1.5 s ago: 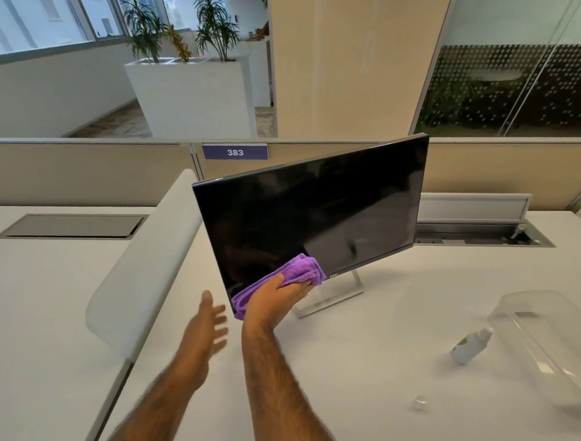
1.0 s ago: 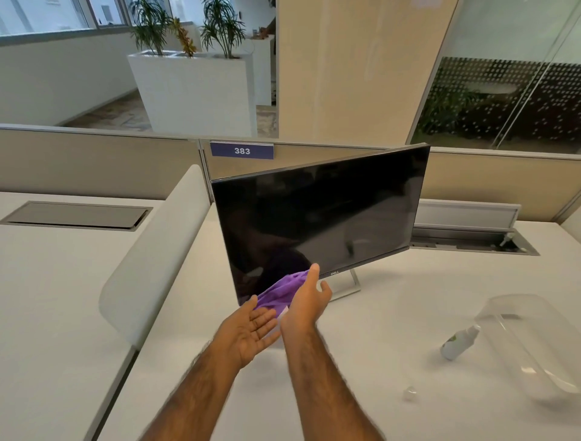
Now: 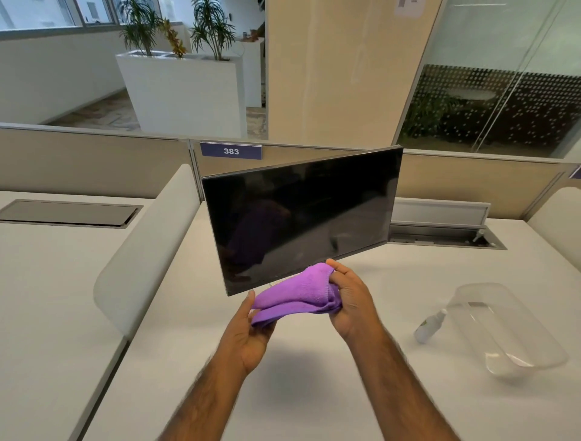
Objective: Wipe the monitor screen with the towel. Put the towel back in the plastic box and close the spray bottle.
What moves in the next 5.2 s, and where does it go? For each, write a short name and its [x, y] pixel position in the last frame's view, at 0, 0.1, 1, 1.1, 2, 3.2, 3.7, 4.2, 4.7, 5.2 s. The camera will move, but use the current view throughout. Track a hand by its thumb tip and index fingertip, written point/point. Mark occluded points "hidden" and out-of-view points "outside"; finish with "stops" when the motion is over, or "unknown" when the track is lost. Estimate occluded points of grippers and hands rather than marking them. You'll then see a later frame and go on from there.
purple towel: [298, 295] [315, 296] [516, 310] [529, 317] [539, 343] [533, 345] stops
small white spray bottle: [429, 326] [429, 326] [429, 326] [429, 326] [429, 326] [429, 326] [429, 326] [431, 327] [423, 319] [424, 315]
small clear bottle cap: [387, 373] [387, 373] [387, 373] [387, 373] [387, 373] [387, 373] [387, 373] [392, 374] [403, 310] [418, 294]
left hand: [260, 295]/[270, 302] [274, 294]/[283, 303] [478, 292]/[469, 291] [489, 298]/[480, 297] [512, 333]/[505, 322] [509, 348]/[490, 321] [396, 382]/[365, 355] [395, 377]/[398, 367] [410, 312]/[403, 306] [419, 293]/[417, 288]
right hand: [332, 273]/[329, 265] [348, 272]/[342, 265] [538, 310]/[534, 291] [545, 311]/[542, 295] [543, 327]/[531, 320] [533, 329]/[523, 317] [459, 341]/[461, 319] [432, 339]/[436, 321] [418, 324]/[421, 317] [422, 317]/[424, 304]

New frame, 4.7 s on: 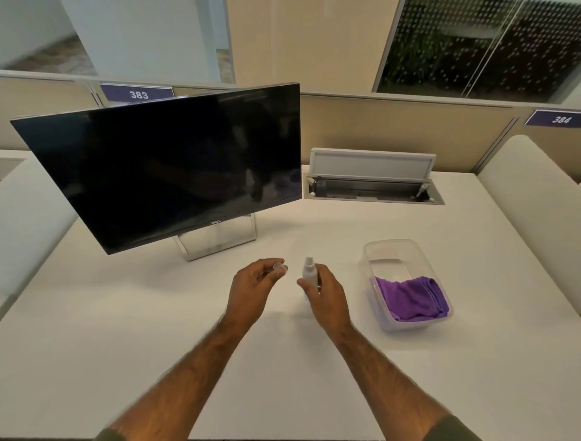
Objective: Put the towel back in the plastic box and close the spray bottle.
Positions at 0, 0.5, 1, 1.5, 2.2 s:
small white spray bottle: [310, 275] [304, 271] [321, 268] [381, 251] [388, 252]
small clear bottle cap: [278, 266] [290, 250] [314, 252] [384, 235] [392, 242]
left hand: [282, 268]/[281, 262] [289, 249]/[293, 244] [313, 250]/[319, 247] [361, 238]/[359, 227] [356, 258]/[336, 238]
right hand: [298, 280]/[306, 273] [293, 273]/[305, 260] [313, 274]/[319, 263] [374, 256]/[381, 243] [382, 256]/[389, 248]

